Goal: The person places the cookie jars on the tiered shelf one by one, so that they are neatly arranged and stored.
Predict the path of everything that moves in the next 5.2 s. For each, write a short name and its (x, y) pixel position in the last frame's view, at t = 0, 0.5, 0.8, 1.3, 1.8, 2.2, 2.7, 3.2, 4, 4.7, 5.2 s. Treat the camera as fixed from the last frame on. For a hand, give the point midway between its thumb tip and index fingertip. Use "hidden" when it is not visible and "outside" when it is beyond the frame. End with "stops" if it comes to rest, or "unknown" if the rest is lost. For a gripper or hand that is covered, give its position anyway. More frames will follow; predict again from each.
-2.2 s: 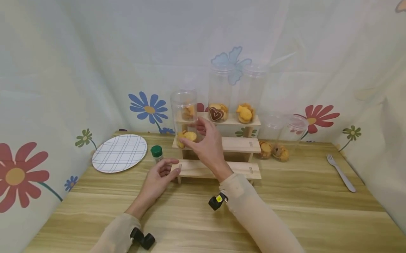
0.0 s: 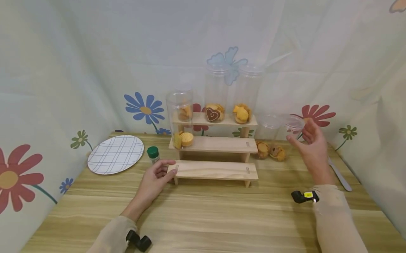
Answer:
clear jar with chocolate chip cookies: (285, 138) (285, 138) (285, 138) (287, 138) (292, 137) (301, 130) (310, 123) (311, 117) (279, 115) (229, 115) (216, 120)
right hand: (292, 127) (283, 135) (280, 137) (280, 138) (283, 136) (291, 130) (301, 123) (301, 118) (269, 114) (223, 117) (211, 122)

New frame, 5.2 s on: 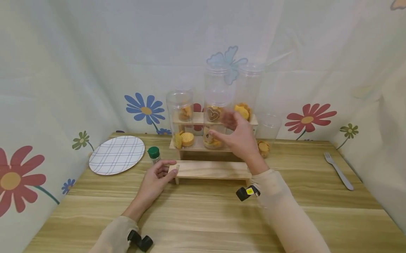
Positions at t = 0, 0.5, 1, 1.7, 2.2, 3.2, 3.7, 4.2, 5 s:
right hand: (212, 122) (210, 124) (210, 126) (234, 123) (261, 117) (269, 127) (264, 134) (262, 136) (261, 138)

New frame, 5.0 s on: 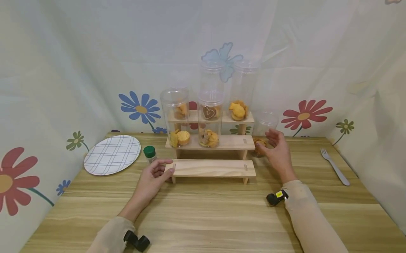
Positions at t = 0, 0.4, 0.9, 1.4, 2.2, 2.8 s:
clear jar with golden brown cookies: (264, 133) (266, 132) (274, 122) (275, 114) (251, 117) (241, 120)
right hand: (258, 136) (260, 135) (268, 127) (268, 119) (247, 123) (239, 126)

